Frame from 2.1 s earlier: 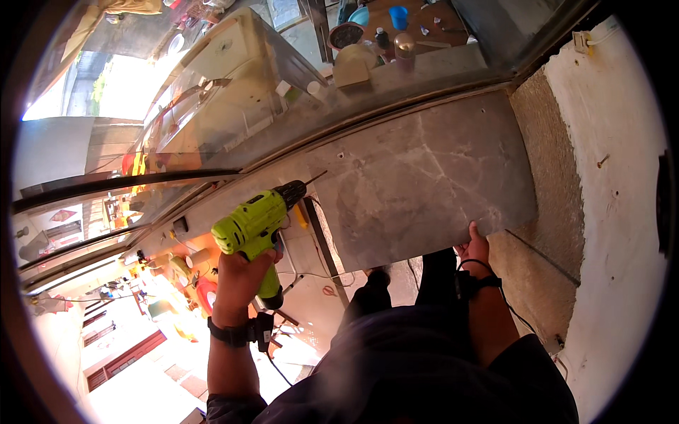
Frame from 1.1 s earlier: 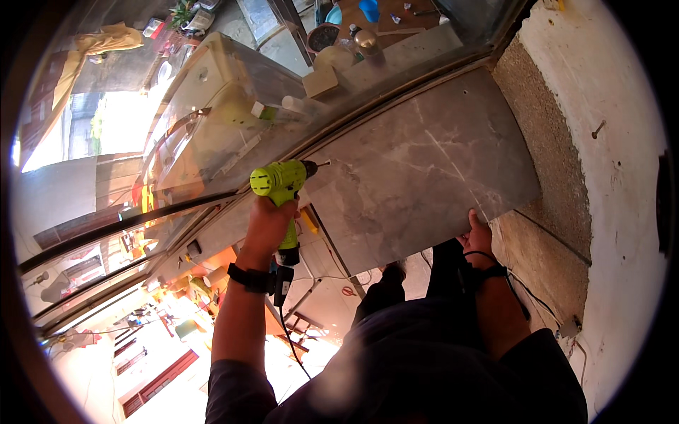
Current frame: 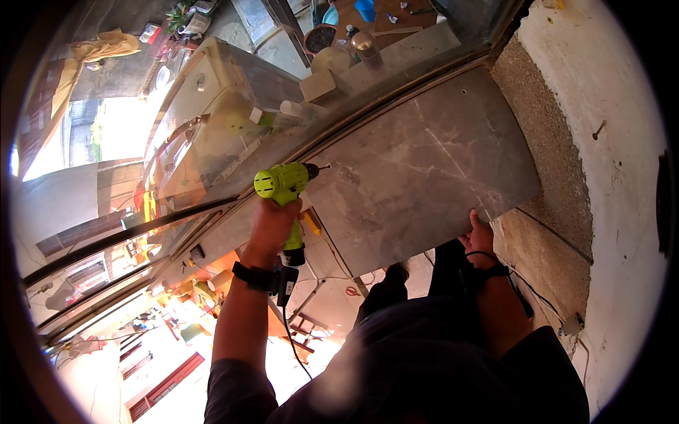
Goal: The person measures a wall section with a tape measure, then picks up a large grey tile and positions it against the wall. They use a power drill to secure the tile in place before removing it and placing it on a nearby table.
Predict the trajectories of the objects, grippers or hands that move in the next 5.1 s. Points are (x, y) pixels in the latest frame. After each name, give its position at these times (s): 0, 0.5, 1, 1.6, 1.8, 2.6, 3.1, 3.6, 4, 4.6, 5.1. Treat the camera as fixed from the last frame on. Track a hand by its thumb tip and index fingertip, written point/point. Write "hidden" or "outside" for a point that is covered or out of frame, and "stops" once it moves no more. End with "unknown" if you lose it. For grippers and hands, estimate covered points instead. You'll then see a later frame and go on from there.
lime green cordless drill: (284, 189) (286, 189) (285, 188) (286, 187) (291, 191) (387, 121) (450, 71) stops
left hand: (300, 202)/(296, 195) (300, 202)/(298, 196) (301, 201)/(298, 195) (302, 202)/(300, 197) (305, 202)/(302, 197) (401, 148)/(397, 134) (457, 95)/(447, 93) (456, 93)/(444, 90) stops
right hand: (476, 209)/(467, 210) (473, 211)/(472, 208) (474, 211)/(470, 210) (474, 212)/(470, 211) (473, 211)/(469, 210) (462, 212)/(465, 209) (452, 217)/(461, 213) (456, 215)/(457, 215) (450, 218)/(459, 212) stops

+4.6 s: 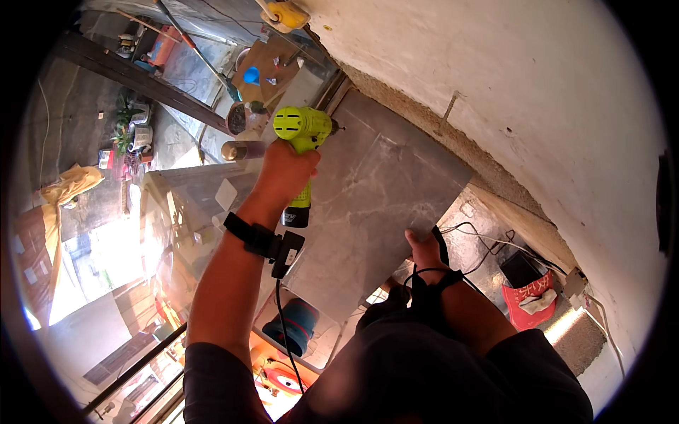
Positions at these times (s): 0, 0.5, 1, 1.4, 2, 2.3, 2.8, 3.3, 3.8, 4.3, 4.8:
lime green cordless drill: (303, 131) (304, 129) (305, 130) (306, 129) (306, 129) (307, 131) (281, 153) (275, 362) (298, 374) (292, 368) (289, 369)
large grey marbled tile: (363, 199) (363, 200) (363, 200) (363, 200) (363, 201) (364, 203) (363, 202) (367, 209) (387, 167) (388, 160) (382, 181)
left hand: (315, 154)/(312, 153) (314, 153)/(310, 151) (315, 152)/(310, 152) (314, 153)/(308, 154) (314, 153)/(308, 154) (315, 153)/(310, 156) (297, 179)/(293, 175) (290, 362)/(289, 354) (303, 374)/(305, 369) (299, 366)/(301, 364) (298, 369)/(303, 369)
right hand: (405, 235)/(414, 224) (405, 235)/(413, 225) (404, 235)/(413, 226) (405, 235)/(414, 226) (407, 233)/(410, 230) (407, 235)/(411, 231) (410, 230)/(418, 222) (430, 204)/(429, 205) (441, 172)/(448, 173) (449, 175)/(455, 170) (435, 198)/(442, 189)

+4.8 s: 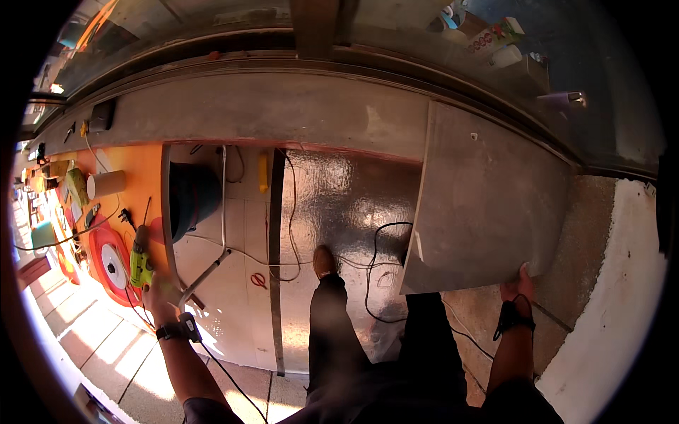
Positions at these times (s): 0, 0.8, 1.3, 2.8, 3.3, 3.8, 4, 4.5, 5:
lime green cordless drill: (140, 262) (147, 274) stops
large grey marbled tile: (488, 207) (484, 206) (482, 209) (387, 315) (386, 331) (347, 375) (310, 386) (270, 412) (208, 409)
left hand: (153, 273)/(157, 277) (398, 183)/(397, 205) (392, 187)/(388, 198) (230, 313)/(240, 318) (265, 366)/(274, 365) (279, 409)/(292, 407) (272, 419)/(283, 416) outside outside
right hand: (527, 262)/(517, 259) (511, 266)/(497, 263) (537, 264)/(523, 259) (476, 345)/(467, 337) (490, 313)/(479, 309) (469, 324)/(460, 317) (405, 336)/(400, 328) (260, 365)/(262, 358) (162, 365)/(164, 356)

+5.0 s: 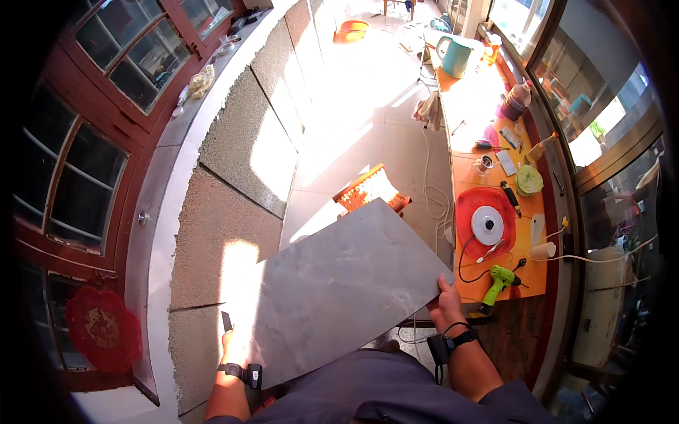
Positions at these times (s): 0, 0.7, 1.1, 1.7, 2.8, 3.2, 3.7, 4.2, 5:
large grey marbled tile: (337, 286) (353, 118) (362, 64) (383, 22) outside outside outside outside outside
left hand: (238, 321)/(248, 327) (261, 150)/(267, 163) (291, 100)/(296, 112) (318, 45)/(322, 54) outside outside outside outside outside
right hand: (442, 275)/(439, 272) (461, 135)/(458, 136) (458, 67)/(460, 75) (452, 30)/(453, 35) outside/(427, 0) outside outside stops

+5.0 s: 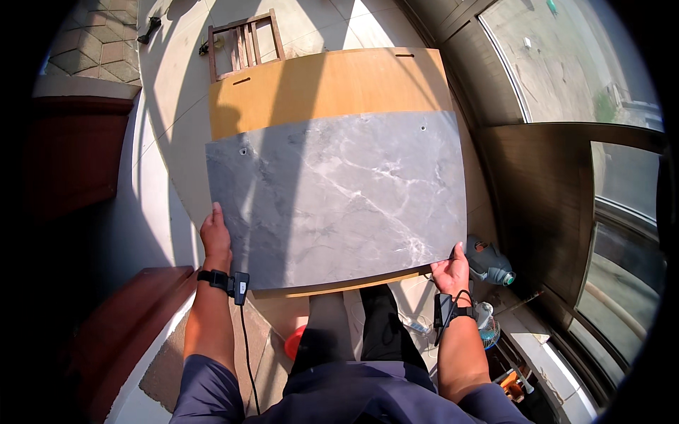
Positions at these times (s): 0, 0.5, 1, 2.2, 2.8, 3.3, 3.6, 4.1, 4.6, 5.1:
large grey marbled tile: (339, 198) (339, 196) (335, 194) (322, 197) (322, 197) (322, 197) (322, 197) hidden hidden hidden
left hand: (213, 204)/(225, 214) (223, 208)/(227, 224) (229, 210)/(231, 223) (273, 377)/(275, 374) (168, 332)/(170, 322) (117, 261)/(121, 258) (91, 212)/(97, 213) (81, 66)/(87, 67) (99, 10)/(102, 13) unknown
right hand: (460, 241)/(447, 235) (456, 243)/(446, 254) (460, 243)/(444, 257) (442, 269)/(441, 262) (196, 278)/(208, 261) (208, 152)/(225, 156) (145, 56)/(161, 61) outside outside unknown

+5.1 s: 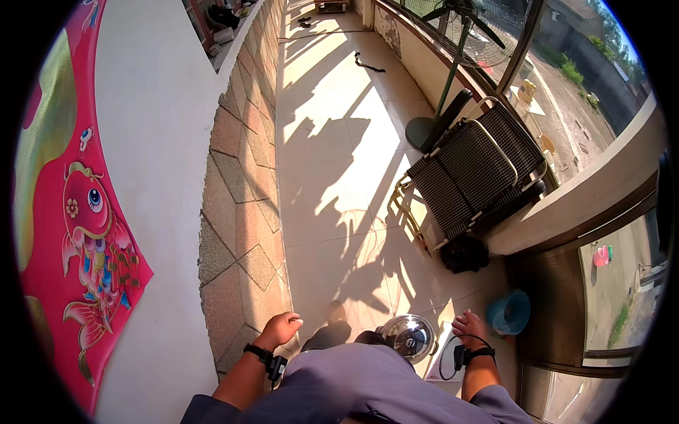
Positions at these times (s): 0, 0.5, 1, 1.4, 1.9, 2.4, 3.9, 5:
left hand: (300, 323)/(297, 320) (281, 192)/(279, 196) (287, 107)/(285, 113) (294, 59)/(292, 64) (291, 45)/(289, 50) (296, 21)/(294, 25) (296, 1)/(296, 4) outside
right hand: (468, 310)/(464, 312) (438, 180)/(437, 185) (394, 91)/(395, 98) (386, 70)/(386, 76) (352, 25)/(353, 29) (362, 21)/(362, 24) outside outside

